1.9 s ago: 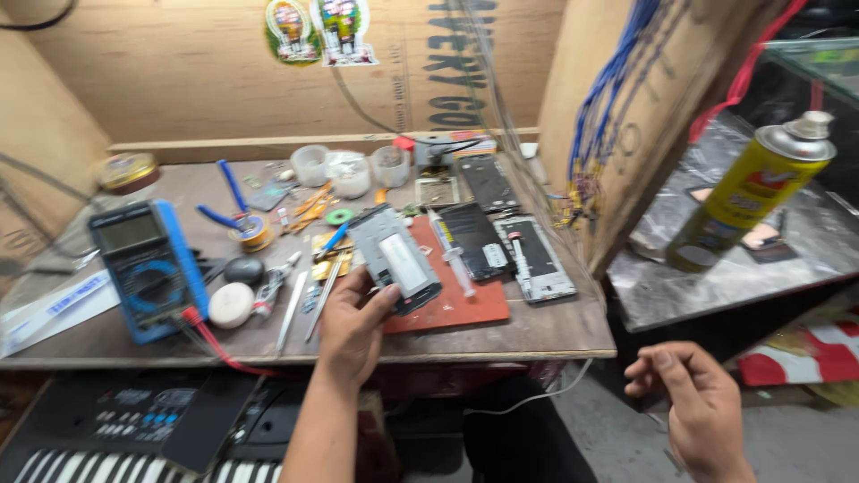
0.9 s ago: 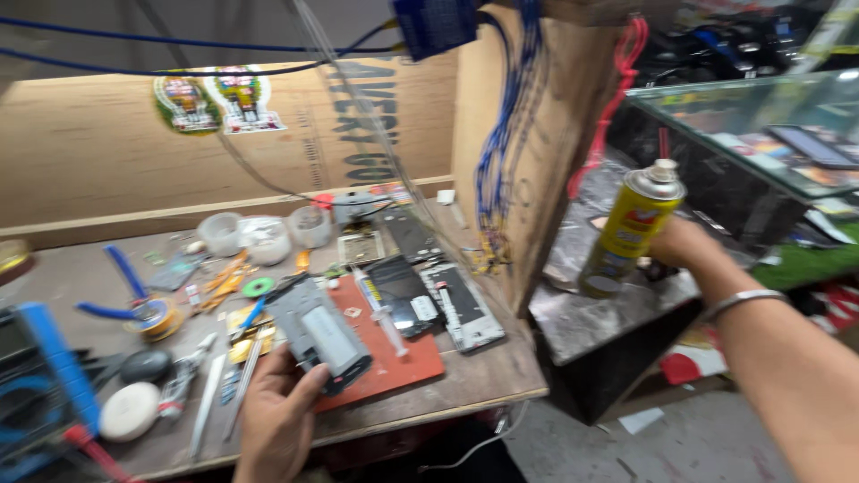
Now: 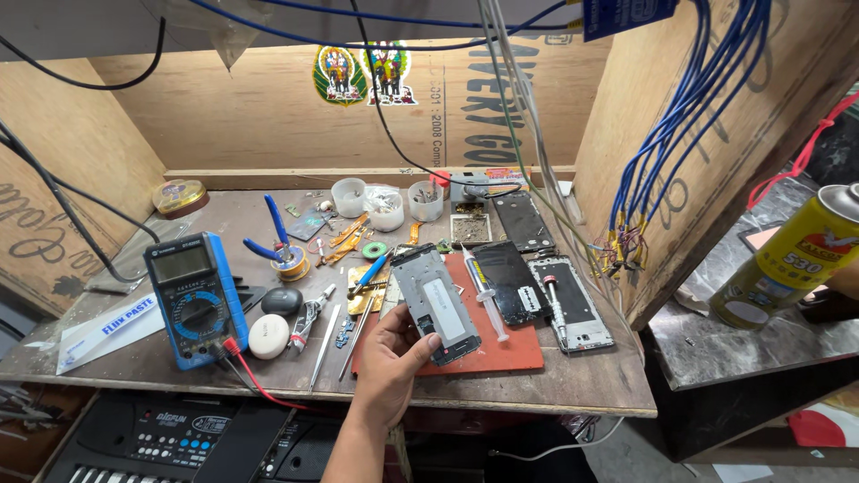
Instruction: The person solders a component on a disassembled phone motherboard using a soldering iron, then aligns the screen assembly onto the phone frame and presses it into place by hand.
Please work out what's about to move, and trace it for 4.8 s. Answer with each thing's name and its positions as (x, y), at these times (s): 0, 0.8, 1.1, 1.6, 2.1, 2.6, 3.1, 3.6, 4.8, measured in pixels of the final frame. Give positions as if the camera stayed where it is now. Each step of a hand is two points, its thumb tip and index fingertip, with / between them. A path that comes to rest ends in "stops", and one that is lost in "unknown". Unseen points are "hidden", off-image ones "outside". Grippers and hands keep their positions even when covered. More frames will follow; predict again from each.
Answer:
phone screen assembly with copper back: (761, 239) (840, 303) (843, 307) outside (752, 328) (612, 389) (504, 304) (483, 325) (476, 342)
left hand: (435, 338)/(430, 301) (427, 345)/(419, 307) (425, 346)/(418, 306) (426, 340)/(423, 304) (434, 329)/(433, 299) (439, 332)/(427, 291) (442, 328)/(435, 292) (423, 321)/(423, 286) (435, 329)/(422, 293)
right hand: (732, 263)/(748, 245) (772, 275)/(809, 247) (768, 248)/(779, 254) (847, 248)/(825, 250) outside/(848, 348) (653, 378)/(570, 358) (494, 333)/(513, 282) (479, 350)/(488, 306) (476, 358)/(479, 318)

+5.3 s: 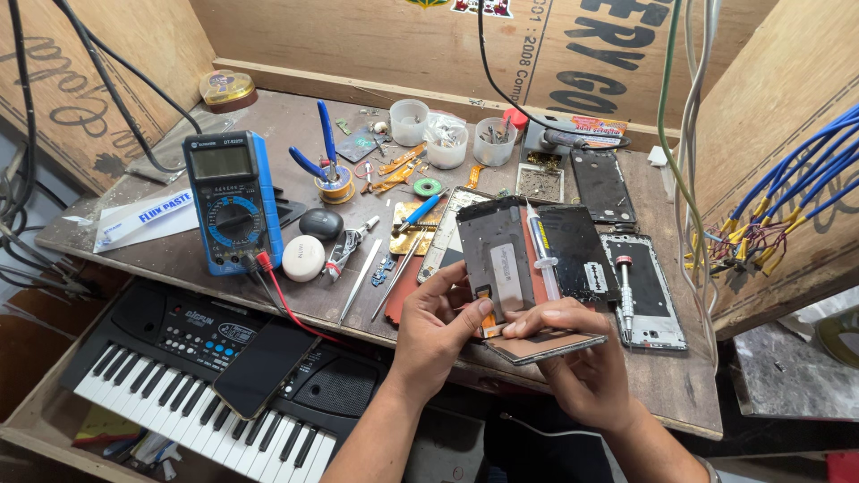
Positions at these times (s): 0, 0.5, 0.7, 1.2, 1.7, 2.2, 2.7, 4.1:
phone screen assembly with copper back: (542, 345) (541, 347) (542, 347) (541, 349) (543, 352) (548, 355) (548, 359) (529, 371)
right hand: (534, 351)/(548, 318) (531, 353)/(547, 319) (531, 353)/(547, 319) (530, 356)/(546, 322) (531, 358)/(545, 323) (536, 358)/(551, 326) (534, 358)/(550, 330) (528, 368)/(533, 348)

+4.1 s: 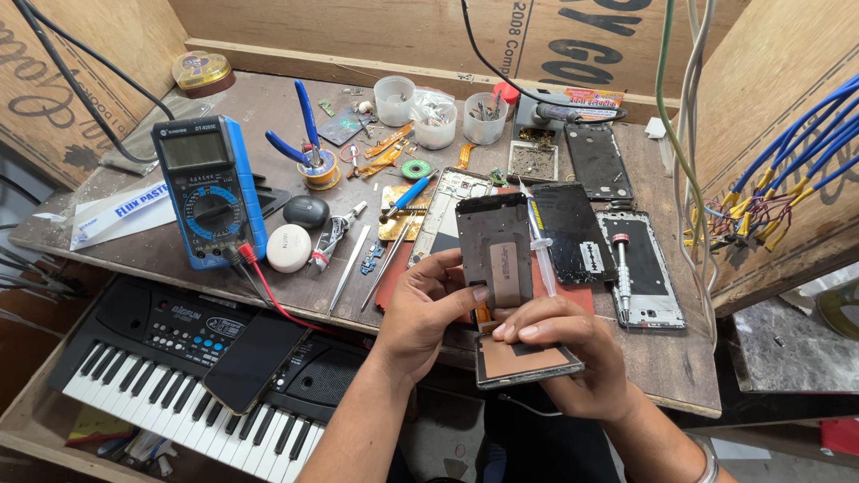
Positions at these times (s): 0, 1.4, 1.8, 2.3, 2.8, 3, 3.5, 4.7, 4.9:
phone screen assembly with copper back: (523, 358) (491, 372) (493, 369) (496, 382) (509, 382) (511, 379) (509, 378) (488, 349) (522, 340)
right hand: (522, 355)/(527, 335) (519, 359)/(507, 347) (516, 358)/(506, 345) (516, 365)/(509, 352) (518, 373)/(519, 351) (515, 376)/(518, 349) (513, 377)/(515, 349) (523, 349)/(526, 330) (529, 356)/(520, 324)

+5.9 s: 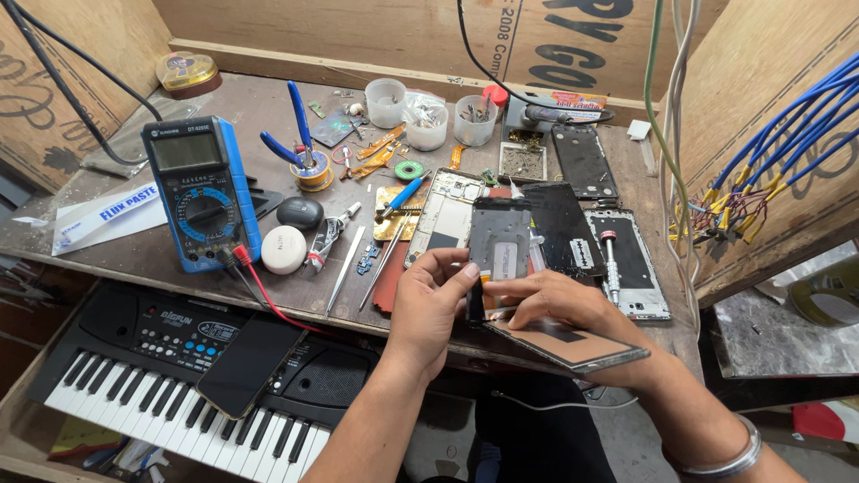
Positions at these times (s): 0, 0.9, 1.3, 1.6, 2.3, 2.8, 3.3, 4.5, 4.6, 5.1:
phone screen assembly with copper back: (565, 343) (573, 351) (573, 351) (569, 350) (538, 351) (544, 344) (547, 346) (548, 333) (547, 335) (546, 348)

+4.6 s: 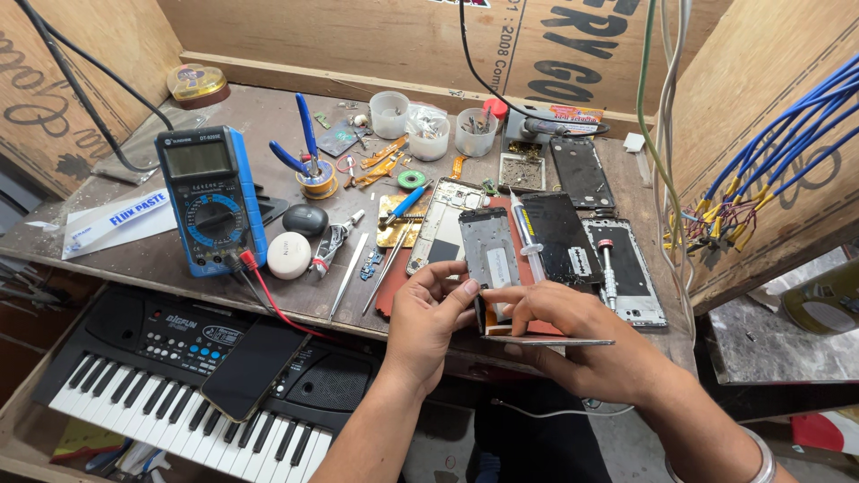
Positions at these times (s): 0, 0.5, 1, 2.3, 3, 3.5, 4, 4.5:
phone screen assembly with copper back: (545, 339) (544, 353) (532, 353) (542, 354) (537, 352) (530, 356) (516, 357) (553, 342)
right hand: (520, 353)/(523, 336) (518, 361)/(526, 343) (530, 364)/(492, 316) (564, 382)/(490, 308) (570, 379)/(480, 298) (571, 376)/(487, 307) (548, 369)/(486, 305) (539, 359)/(484, 303)

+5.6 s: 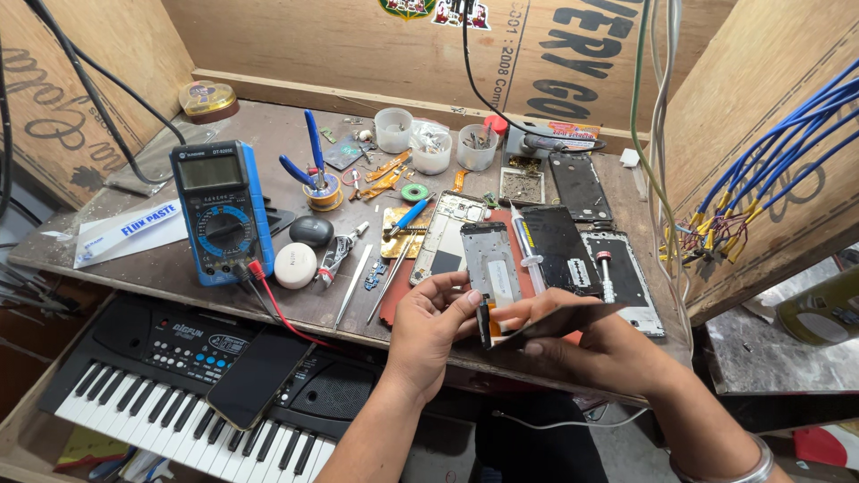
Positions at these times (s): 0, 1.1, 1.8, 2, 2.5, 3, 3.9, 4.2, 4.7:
phone screen assembly with copper back: (554, 323) (550, 317) (549, 316) (548, 315) (547, 314) (542, 312) (534, 314) stops
right hand: (531, 348)/(519, 328) (529, 345)/(522, 330) (529, 343)/(531, 327) (527, 345)/(530, 328) (525, 346)/(512, 321) (523, 346)/(491, 302) (516, 348)/(485, 304) (522, 347)/(495, 310) (519, 346)/(478, 302)

